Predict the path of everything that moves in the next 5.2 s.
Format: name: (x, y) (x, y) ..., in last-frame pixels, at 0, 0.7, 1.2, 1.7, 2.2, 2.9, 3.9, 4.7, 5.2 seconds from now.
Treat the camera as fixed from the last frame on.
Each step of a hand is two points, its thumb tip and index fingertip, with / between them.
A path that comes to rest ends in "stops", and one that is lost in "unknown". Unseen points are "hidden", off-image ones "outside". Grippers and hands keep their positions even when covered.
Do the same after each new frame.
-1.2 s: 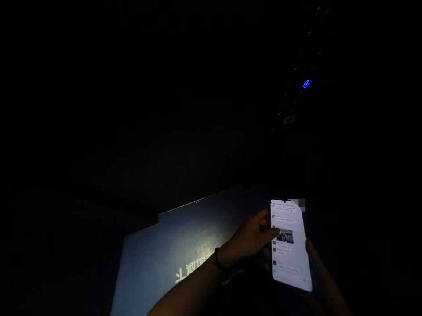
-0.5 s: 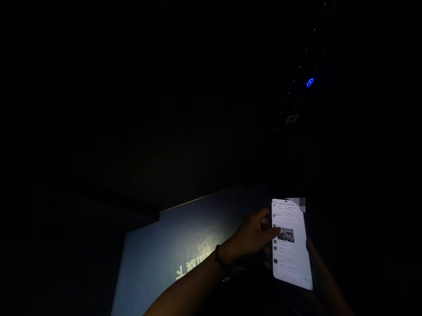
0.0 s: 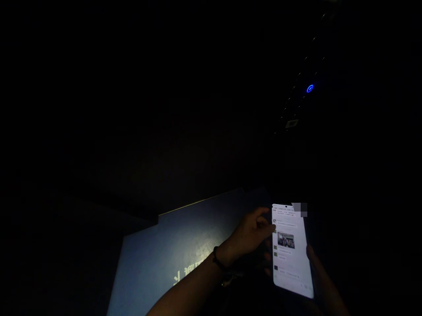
left hand: (277, 227)/(276, 213) (275, 203)/(276, 202) (273, 202)/(277, 203) (276, 207)/(276, 206) (277, 207)/(276, 208) (276, 210)/(276, 208) (277, 210)/(278, 211) stops

